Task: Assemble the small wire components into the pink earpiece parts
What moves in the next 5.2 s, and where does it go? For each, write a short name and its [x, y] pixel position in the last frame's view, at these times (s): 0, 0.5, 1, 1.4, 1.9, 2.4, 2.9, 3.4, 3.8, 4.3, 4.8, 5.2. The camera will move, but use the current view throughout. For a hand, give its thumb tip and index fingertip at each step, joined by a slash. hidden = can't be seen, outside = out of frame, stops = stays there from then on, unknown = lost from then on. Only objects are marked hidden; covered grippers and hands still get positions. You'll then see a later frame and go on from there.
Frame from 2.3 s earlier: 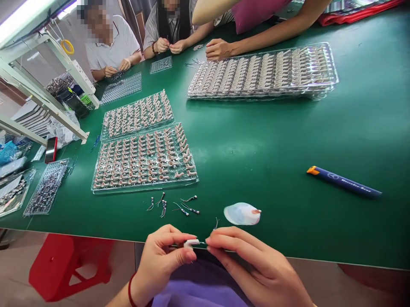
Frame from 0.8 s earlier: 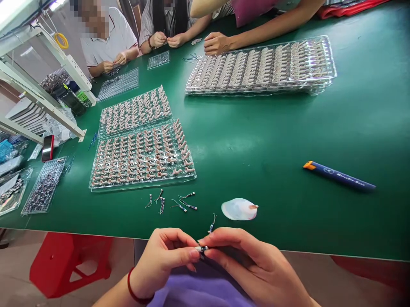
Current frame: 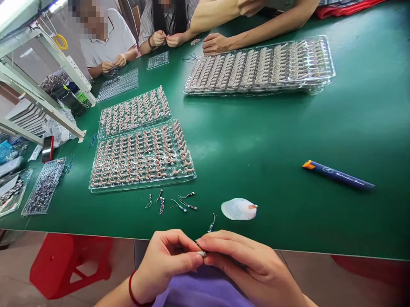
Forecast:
pale pink earpiece shell: [201, 254] [202, 258] [203, 257] [203, 256] [193, 240] [182, 222] [181, 222] [184, 224] [202, 249] [207, 256] [210, 259] [210, 261]
small wired component: [205, 254] [207, 258] [207, 257] [207, 256] hidden hidden hidden hidden [208, 249] [213, 256] [215, 259] [217, 263]
translucent glue bottle: [239, 209] [239, 209] [239, 209] [239, 209] [239, 209] [242, 215] [232, 245] [236, 246] [229, 246] [241, 252] [247, 258] [253, 262]
left hand: [207, 260]/[199, 256] [207, 265]/[200, 259] [207, 265]/[200, 259] [209, 265]/[200, 257] [197, 246]/[192, 244] [177, 226]/[183, 226] [178, 225]/[182, 225] [181, 227]/[185, 227] [204, 253]/[205, 249] [211, 259]/[211, 259] [216, 261]/[214, 265] [216, 266]/[215, 266]
right hand: [207, 254]/[198, 251] [207, 260]/[202, 260] [206, 262]/[205, 259] [205, 261]/[207, 259] [213, 250]/[212, 239] [234, 222]/[239, 204] [227, 250]/[222, 231] [228, 252]/[225, 230] [208, 252]/[213, 241] [215, 256]/[223, 244] [219, 257]/[227, 247] [221, 262]/[232, 250]

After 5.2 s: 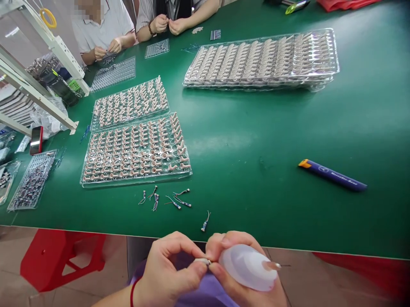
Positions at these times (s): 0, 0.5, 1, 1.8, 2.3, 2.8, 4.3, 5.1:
pale pink earpiece shell: [202, 261] [206, 264] [206, 262] [204, 261] [195, 254] [197, 253] [200, 256] [203, 256]
small wired component: [209, 263] [211, 265] [210, 264] [211, 261] [201, 253] [203, 252] [204, 256] [207, 256]
translucent glue bottle: [248, 267] [253, 270] [253, 268] [250, 262] [264, 212] stops
left hand: [208, 266]/[206, 265] [210, 270]/[208, 264] [210, 267]/[207, 263] [209, 267]/[206, 263] [201, 257]/[196, 258] [202, 255]/[198, 256] [203, 259]/[200, 257] [207, 261]/[205, 259]
right hand: [213, 262]/[224, 250] [216, 264]/[226, 251] [216, 263]/[228, 249] [217, 262]/[229, 246] [234, 214]/[246, 200] unknown

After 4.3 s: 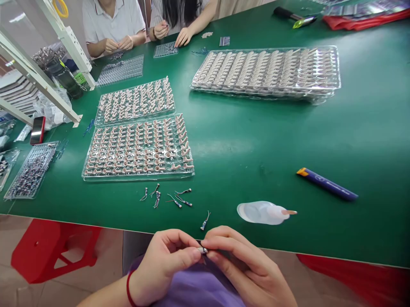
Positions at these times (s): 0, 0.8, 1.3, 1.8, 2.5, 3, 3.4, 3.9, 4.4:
pale pink earpiece shell: [201, 251] [203, 251] [206, 254] [204, 256] [206, 257] [204, 255] stops
small wired component: [205, 251] [208, 251] [214, 255] [212, 257] [214, 258] [212, 257] [211, 255] [209, 256] [208, 254]
left hand: [204, 254]/[200, 252] [208, 255]/[205, 254] [213, 258]/[210, 261] [207, 258]/[207, 261] [210, 261]/[209, 261] [208, 258]/[207, 259] [208, 258]/[207, 260] [207, 258]/[205, 259] [201, 256]/[202, 256]
right hand: [211, 251]/[202, 249] [214, 251]/[208, 253] [217, 254]/[211, 254] [215, 257]/[209, 257] [221, 261]/[212, 258] [222, 260]/[213, 258] [218, 258]/[211, 257] [216, 259]/[210, 258] [217, 258]/[208, 256]

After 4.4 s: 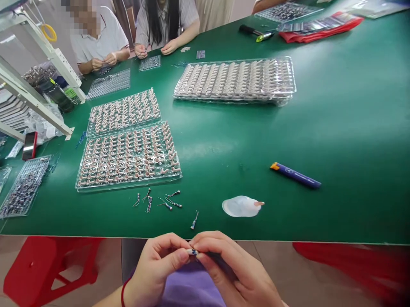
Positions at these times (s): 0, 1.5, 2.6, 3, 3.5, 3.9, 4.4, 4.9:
pale pink earpiece shell: [190, 252] [197, 257] [196, 261] [196, 262] [196, 261] [193, 253] [188, 255] [190, 258]
small wired component: [195, 252] [202, 256] [200, 260] hidden hidden hidden hidden hidden
left hand: [190, 254]/[192, 255] [199, 260]/[196, 264] [197, 265]/[197, 265] [198, 265]/[199, 266] [199, 266]/[200, 266] [193, 253]/[196, 260] [191, 243]/[196, 258] [194, 246]/[196, 259]
right hand: [204, 255]/[194, 254] [203, 255]/[200, 261] [203, 261]/[198, 261] [204, 263]/[197, 261] [202, 264]/[198, 263] [200, 252]/[193, 254] [194, 243]/[193, 252] [195, 244]/[194, 252]

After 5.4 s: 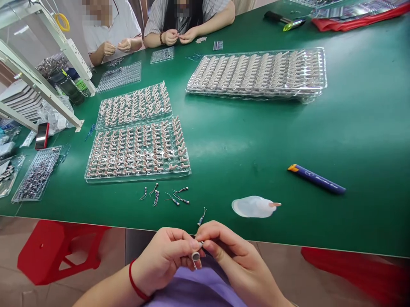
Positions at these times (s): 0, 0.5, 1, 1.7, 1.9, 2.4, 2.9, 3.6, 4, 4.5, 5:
pale pink earpiece shell: [196, 254] [198, 261] [200, 251] [198, 251] [198, 250] [198, 247] [189, 243] [201, 230] [203, 231] [202, 230] [204, 235]
small wired component: [202, 244] [204, 250] [203, 250] [202, 250] [202, 249] [202, 247] [210, 236] [213, 234] [213, 238] [211, 237] [214, 241]
left hand: [203, 247]/[198, 255] [206, 250]/[196, 259] [203, 255]/[205, 259] [201, 254]/[207, 255] [199, 251]/[205, 251] [199, 251]/[203, 253] [194, 244]/[196, 239] [207, 233]/[208, 243] [209, 231]/[203, 244] [208, 231]/[199, 243] [206, 237]/[209, 241]
right hand: [204, 240]/[201, 248] [208, 244]/[203, 253] [208, 248]/[199, 251] [205, 248]/[198, 251] [205, 247]/[199, 250] [209, 248]/[200, 249] [219, 234]/[211, 238] [221, 239]/[216, 236] [218, 241]/[215, 241] [217, 242]/[215, 241] [217, 244]/[215, 243]

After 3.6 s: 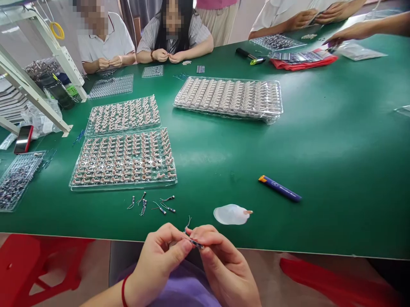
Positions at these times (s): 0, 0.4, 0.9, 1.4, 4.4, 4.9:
left hand: [191, 243]/[192, 253] [193, 241]/[188, 255] [192, 240]/[184, 254] [191, 247]/[194, 251] [36, 185]/[29, 182] unknown

